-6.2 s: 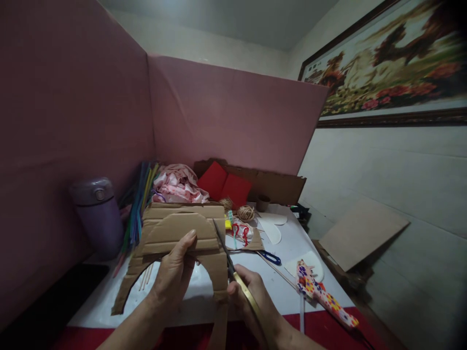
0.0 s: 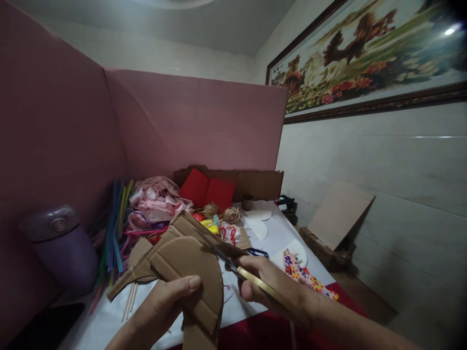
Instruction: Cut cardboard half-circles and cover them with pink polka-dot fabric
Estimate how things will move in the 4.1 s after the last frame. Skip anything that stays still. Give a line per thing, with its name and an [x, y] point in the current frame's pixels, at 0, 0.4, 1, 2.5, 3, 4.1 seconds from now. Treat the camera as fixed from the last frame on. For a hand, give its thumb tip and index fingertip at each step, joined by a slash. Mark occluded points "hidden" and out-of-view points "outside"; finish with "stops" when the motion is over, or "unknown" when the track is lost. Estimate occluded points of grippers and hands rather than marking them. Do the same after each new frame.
gold-handled scissors: [238, 269] [236, 270] [237, 274] [252, 279] [264, 283] [270, 289]
cardboard sheet with half-circle template: [190, 267] [191, 268] [192, 271] [202, 281] [210, 289] [218, 301]
left hand: [200, 278]/[205, 284] [202, 278]/[208, 281] [202, 281]/[205, 291] [208, 297]/[213, 288] [217, 314]/[216, 303] outside/[229, 327]
right hand: [244, 291]/[244, 289] [245, 291]/[239, 288] [236, 298]/[240, 293] [262, 297]/[251, 300] [275, 318]/[277, 309] [292, 342]/[267, 311]

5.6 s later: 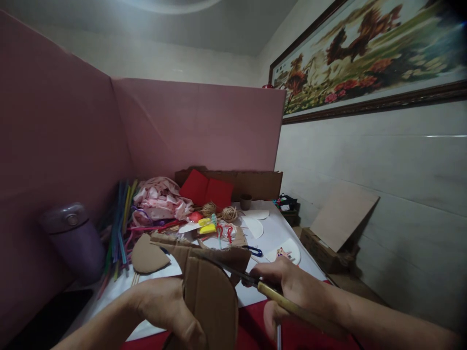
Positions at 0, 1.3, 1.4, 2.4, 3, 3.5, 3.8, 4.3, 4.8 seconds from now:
gold-handled scissors: [255, 282] [249, 291] [249, 291] [250, 295] [246, 300] [243, 261] [237, 282] [237, 260] [265, 235]
cardboard sheet with half-circle template: [209, 300] [213, 326] [213, 326] [213, 335] [216, 342] [212, 334] [211, 328] [218, 308] [214, 243]
left hand: outside/[216, 338] outside outside outside outside outside outside [214, 313]/[219, 294] [212, 255]/[212, 235]
right hand: [257, 325]/[266, 300] outside/[270, 307] outside/[268, 306] outside/[272, 315] outside/[264, 319] [238, 291]/[232, 272] [227, 322]/[214, 278] [227, 280]/[223, 255] [243, 237]/[252, 220]

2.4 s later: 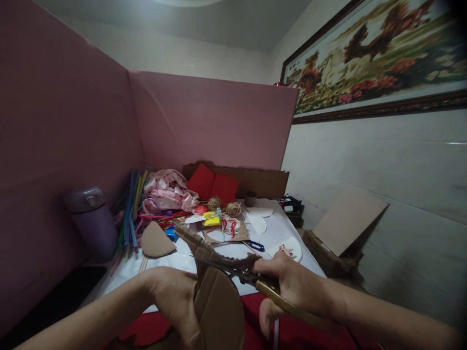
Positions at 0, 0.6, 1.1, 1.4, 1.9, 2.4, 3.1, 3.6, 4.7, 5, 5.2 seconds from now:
gold-handled scissors: [253, 280] [249, 284] [248, 249] [242, 265] [242, 249] [270, 228] [260, 241] [257, 269] [264, 250] [267, 252] [267, 255]
cardboard sheet with half-circle template: [217, 310] [220, 317] [216, 310] [215, 306] [222, 289] [221, 231] [213, 242] [188, 235] [214, 260] [219, 261] [222, 263]
left hand: outside outside outside [204, 349]/[205, 344] [217, 294]/[223, 278] [220, 241]/[219, 224] [218, 238]/[204, 225] [186, 232]/[183, 220] [214, 254]/[210, 238] [219, 258]/[222, 246] [226, 262]/[227, 257]
right hand: [256, 335]/[273, 299] [253, 330]/[264, 302] [242, 274]/[237, 259] [233, 298]/[222, 261] [232, 265]/[229, 243] [249, 228]/[258, 214] [238, 239]/[249, 225] [261, 284]/[245, 272] [250, 262]/[249, 241] [252, 265]/[253, 241] [250, 268]/[256, 241]

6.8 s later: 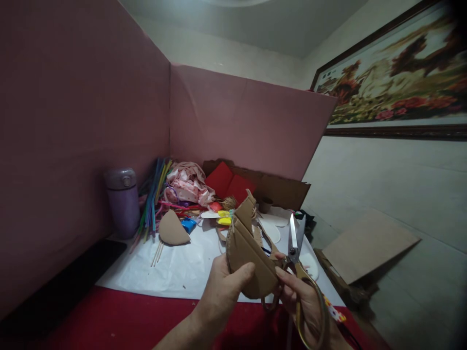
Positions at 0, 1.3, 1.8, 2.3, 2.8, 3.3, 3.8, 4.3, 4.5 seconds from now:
gold-handled scissors: [293, 262] [298, 254] [291, 248] [288, 252] [288, 251] [268, 289] [261, 297] [274, 288] [279, 290]
cardboard sheet with half-circle template: [250, 260] [244, 255] [243, 254] [241, 253] [235, 255] [206, 243] [201, 244] [205, 246] [205, 247]
left hand: [257, 263]/[264, 252] [239, 255]/[236, 236] [244, 255]/[243, 240] [246, 254]/[244, 240] [237, 253]/[233, 236] [207, 243]/[196, 220] [201, 245]/[192, 220] [203, 246]/[197, 223] [204, 245]/[198, 223]
right hand: [277, 267]/[278, 250] [280, 260]/[279, 246] [272, 260]/[277, 244] [268, 256]/[271, 248] [273, 254]/[273, 244] [283, 303]/[249, 296] [278, 310]/[240, 304] [283, 312]/[266, 306] [292, 320]/[273, 311]

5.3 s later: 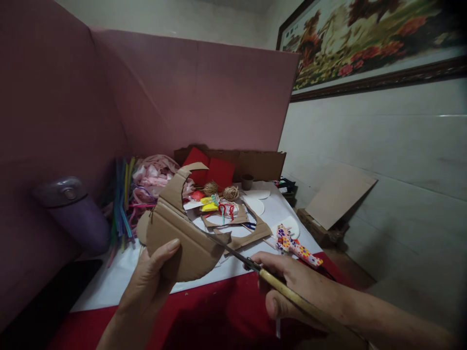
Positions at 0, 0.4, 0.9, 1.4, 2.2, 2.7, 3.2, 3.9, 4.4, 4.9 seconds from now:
gold-handled scissors: [258, 269] [259, 269] [256, 267] [253, 265] [253, 265] [255, 267] [256, 273] [251, 276] [249, 279] [246, 277]
cardboard sheet with half-circle template: [183, 244] [183, 244] [181, 240] [183, 240] [183, 240] [185, 240] [185, 242] [191, 251] [190, 251] [197, 259]
left hand: [182, 240]/[172, 218] [182, 238]/[171, 216] [182, 236]/[170, 213] [182, 235]/[170, 214] [182, 235]/[173, 215] [185, 236]/[177, 216] [186, 237]/[176, 216] [188, 244]/[181, 220] [190, 245]/[181, 219] [199, 255]/[193, 225]
right hand: [264, 312]/[253, 283] [272, 309]/[254, 284] [262, 306]/[250, 277] [265, 297]/[246, 276] [267, 297]/[245, 274] [252, 301]/[257, 288] [250, 307]/[263, 294] [244, 314]/[255, 295] [237, 319]/[256, 300] [257, 307]/[242, 294]

